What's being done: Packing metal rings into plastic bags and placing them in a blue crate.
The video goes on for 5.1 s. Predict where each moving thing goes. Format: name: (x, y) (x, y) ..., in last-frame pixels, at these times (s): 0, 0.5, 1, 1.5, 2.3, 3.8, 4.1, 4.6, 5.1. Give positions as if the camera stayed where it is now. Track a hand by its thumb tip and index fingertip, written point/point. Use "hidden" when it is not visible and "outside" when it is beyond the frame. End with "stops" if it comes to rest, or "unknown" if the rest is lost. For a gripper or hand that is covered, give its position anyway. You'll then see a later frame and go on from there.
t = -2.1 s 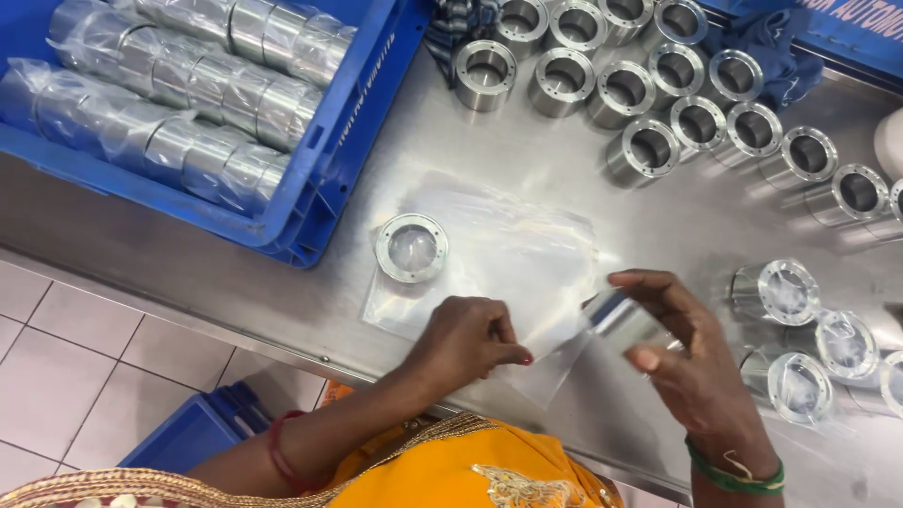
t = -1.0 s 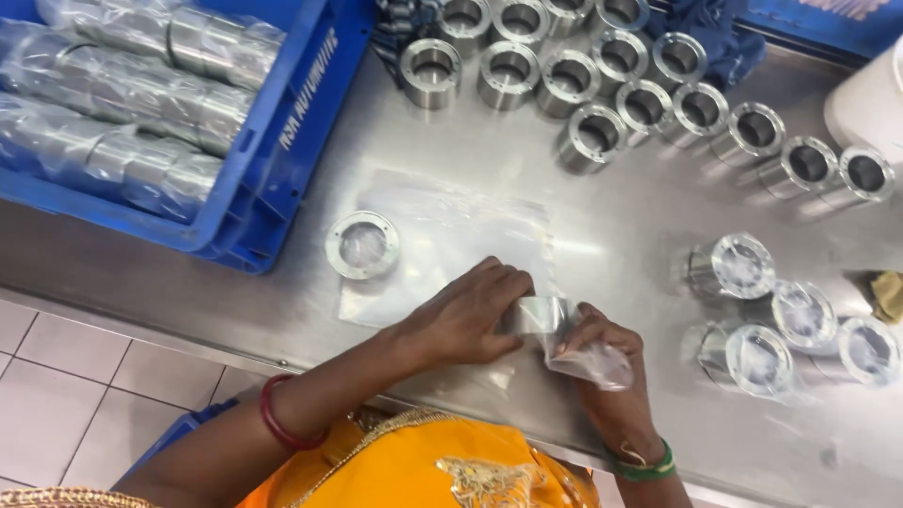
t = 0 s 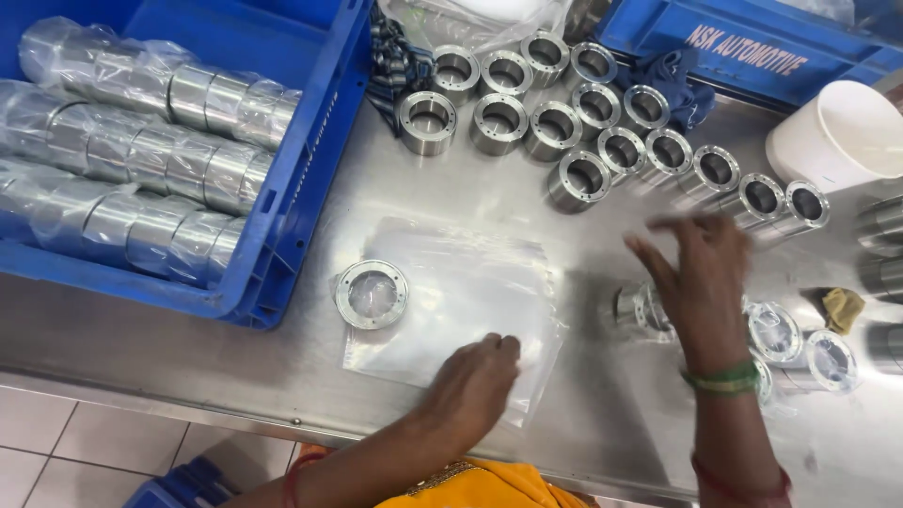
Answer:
steel ring: (578, 181) (584, 210) (542, 339) (468, 327) (623, 380) (649, 365) stops
steel ring: (710, 174) (710, 174) (710, 174) (710, 174) (710, 174) (654, 237) (582, 294) (447, 309) (542, 333)
left hand: (505, 369)/(510, 359) (498, 363)/(485, 335) (493, 341)/(486, 345) (575, 345)/(561, 343) (621, 430)/(592, 373) (496, 329)/(488, 326) (503, 334)/(496, 341) (548, 313)/(533, 308) (512, 365)/(516, 320)
right hand: (622, 250)/(644, 231) (536, 230)/(576, 183) (526, 341)/(537, 299) (520, 362)/(540, 313) (593, 396)/(626, 358) (612, 246)/(657, 202) (585, 301)/(564, 240) (521, 354)/(537, 301) (564, 360)/(563, 348)

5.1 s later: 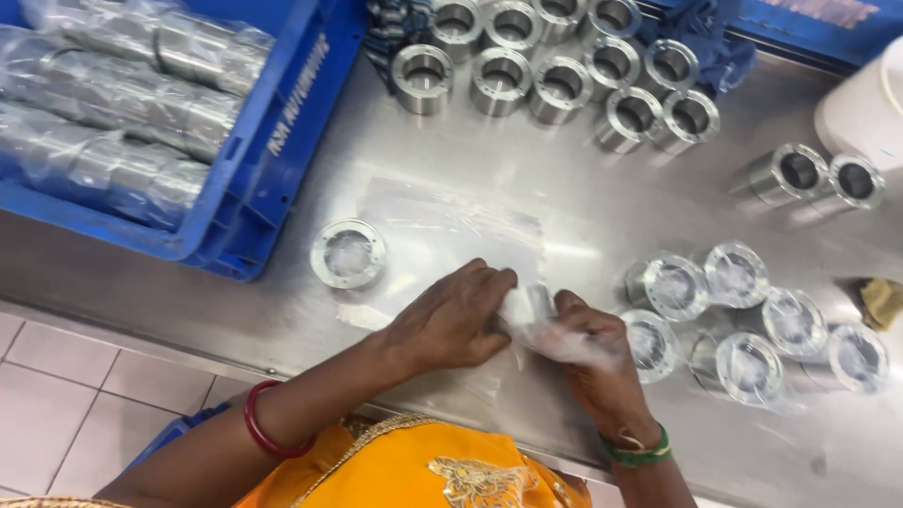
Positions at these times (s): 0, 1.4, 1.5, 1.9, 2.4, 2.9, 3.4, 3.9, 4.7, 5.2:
steel ring: (528, 309) (602, 242) stops
steel ring: (790, 172) (778, 185) (771, 189) (689, 236) (507, 325) (524, 317) (562, 318) (714, 185) (660, 228) (660, 228)
steel ring: (848, 183) (848, 183) (848, 183) (848, 183) (848, 183) (848, 183) (848, 183) (848, 183) (788, 199) (508, 329)
left hand: (497, 340)/(503, 295) (499, 362)/(476, 353) (506, 356)/(478, 340) (504, 315)/(501, 319) (518, 292)/(504, 295) (497, 354)/(503, 294) (540, 325)/(530, 308) (511, 358)/(514, 325) (514, 328)/(503, 327) (491, 309)/(487, 320)
right hand: (554, 339)/(552, 326) (724, 190)/(790, 157) (710, 195)/(775, 159) (695, 244)/(680, 194) (512, 333)/(534, 291) (559, 340)/(557, 331) (525, 332)/(586, 293) (711, 155)/(753, 157) (802, 174)/(846, 172) (530, 320)/(547, 291)

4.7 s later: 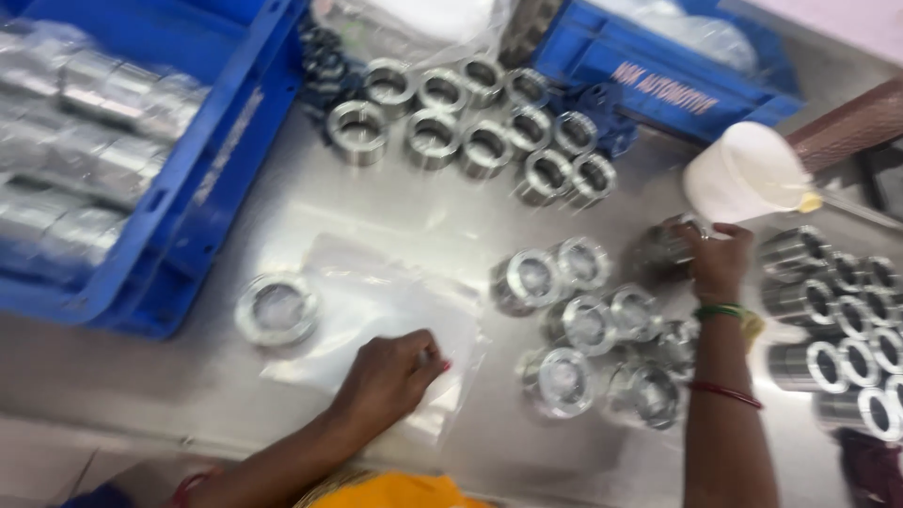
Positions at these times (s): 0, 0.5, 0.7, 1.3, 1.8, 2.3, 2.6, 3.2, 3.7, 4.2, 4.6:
steel ring: (677, 244) (442, 364) (430, 347) (426, 359) (462, 350) (426, 234) (439, 241) stops
steel ring: (588, 179) (588, 179) (588, 179) (588, 179) (588, 179) (588, 179) (583, 178) (618, 218) (443, 365) (451, 380) (446, 348)
left hand: (446, 364)/(435, 363) (423, 345)/(419, 356) (428, 332)/(416, 333) (406, 396)/(416, 333) (445, 361)/(445, 349) (431, 376)/(440, 355) (436, 397)/(417, 388) (443, 357)/(433, 357) (428, 346)/(416, 339) (475, 398)/(486, 355) (450, 369)/(438, 332)
right hand: (687, 223)/(719, 223) (460, 355)/(478, 326) (462, 334)/(478, 321) (461, 385)/(458, 377) (450, 351)/(505, 309) (456, 200)/(460, 195) (578, 183)/(610, 138) (614, 211)/(628, 192) (464, 347)/(482, 334) (474, 375)/(487, 352) (476, 389)/(461, 367)

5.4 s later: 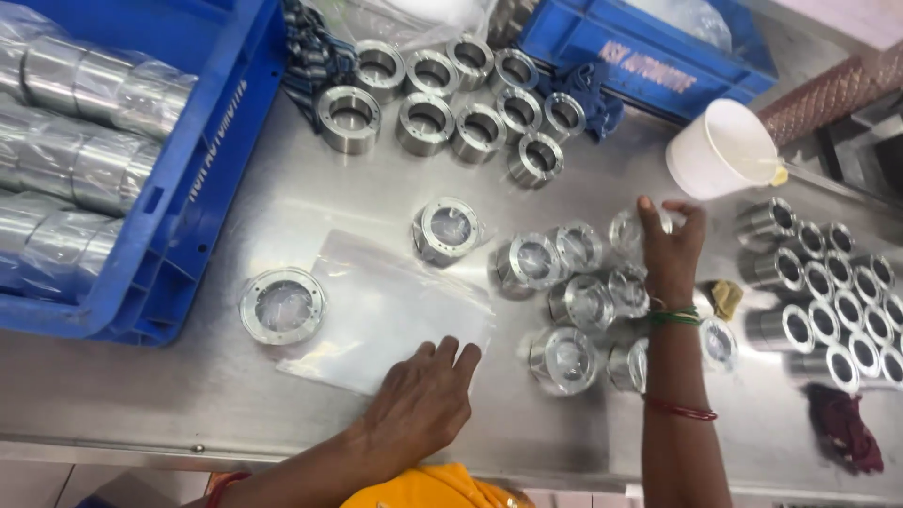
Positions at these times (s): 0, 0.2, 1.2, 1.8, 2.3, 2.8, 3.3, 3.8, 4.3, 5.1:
steel ring: (638, 231) (640, 251) (628, 244) stops
steel ring: (536, 159) (536, 159) (466, 359) (440, 346) (472, 315) (530, 193) (493, 212) stops
steel ring: (478, 134) (478, 134) (478, 134) (478, 134) (478, 134) (478, 134) (477, 130) (542, 172) (465, 358) (443, 340)
left hand: (460, 405)/(463, 364) (449, 384)/(448, 380) (437, 343)/(426, 342) (431, 382)/(432, 322) (479, 341)/(447, 304) (464, 417)/(473, 362) (459, 400)/(441, 392) (458, 366)/(450, 369) (439, 339)/(427, 342) (429, 373)/(421, 329)
right hand: (642, 208)/(665, 212) (633, 218)/(646, 218) (467, 347)/(482, 321) (475, 361)/(474, 348) (448, 370)/(485, 311) (521, 175)/(541, 161) (456, 159)/(482, 103) (545, 157)/(537, 154) (471, 359)/(487, 326) (469, 366)/(465, 361)

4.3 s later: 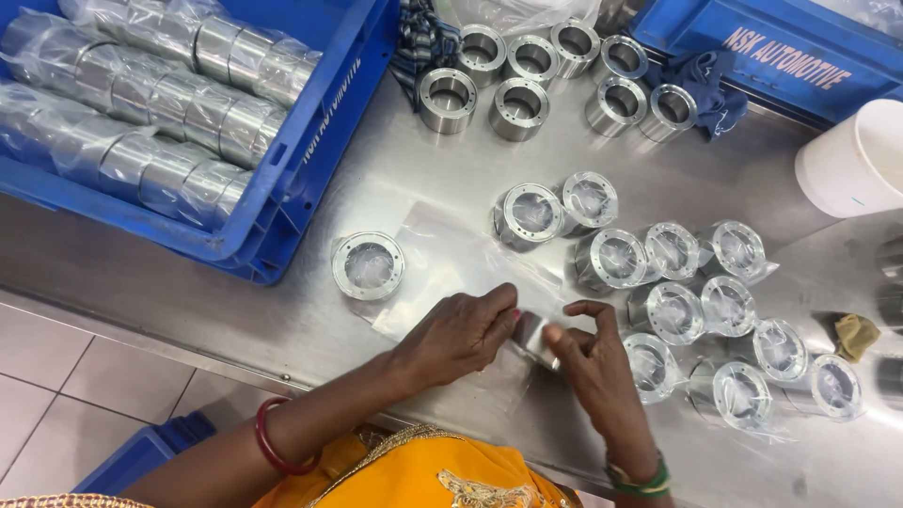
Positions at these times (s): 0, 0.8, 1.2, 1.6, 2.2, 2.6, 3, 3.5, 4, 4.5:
steel ring: (539, 339) (519, 318) (562, 326) (618, 226) (632, 207) (641, 195) stops
steel ring: (617, 104) (617, 104) (617, 104) (617, 104) (615, 100) (626, 100) (573, 323) (561, 348) (528, 340) (522, 329)
left hand: (516, 316)/(504, 316) (501, 347)/(499, 304) (554, 314)/(528, 306) (537, 380)/(533, 320) (538, 379)/(522, 348) (504, 342)/(504, 340) (511, 349)/(499, 344) (511, 332)/(503, 337) (521, 323)/(503, 322) (508, 373)/(533, 303)
right hand: (544, 341)/(563, 313) (541, 348)/(537, 343) (518, 352)/(569, 303) (626, 200)/(636, 179) (590, 120)/(643, 86) (616, 99)/(642, 85) (591, 348)/(578, 289) (563, 353)/(570, 319) (530, 340)/(555, 323) (552, 354)/(557, 347)

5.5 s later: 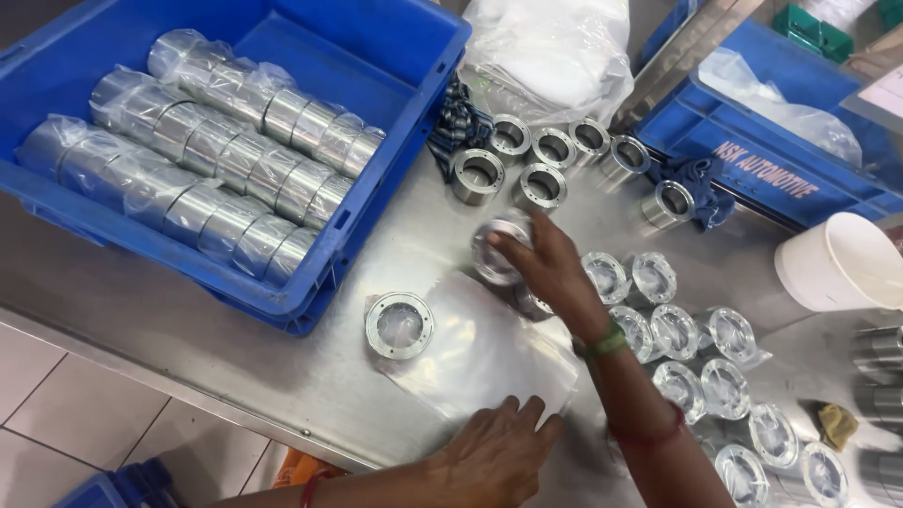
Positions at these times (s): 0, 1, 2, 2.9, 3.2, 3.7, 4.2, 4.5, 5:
steel ring: (502, 247) (473, 252) stops
steel ring: (539, 189) (595, 364) (537, 392) (551, 274) (536, 221) (523, 243) stops
steel ring: (667, 205) (667, 205) (667, 205) (667, 205) (667, 205) (680, 218) (701, 303) (551, 423) (578, 427)
left hand: (530, 478)/(547, 428) (531, 412)/(520, 410) (510, 415)/(517, 370) (550, 391)/(542, 339) (532, 457)/(549, 420) (533, 459)/(516, 441) (530, 417)/(520, 413) (520, 396)/(511, 394) (599, 422)/(594, 396)
right hand: (497, 238)/(514, 231) (600, 375)/(586, 326) (551, 433)/(553, 416) (562, 256)/(578, 237) (553, 192)/(560, 199) (633, 226)/(668, 199) (709, 289)/(686, 266) (551, 414)/(559, 382) (540, 421)/(560, 395)

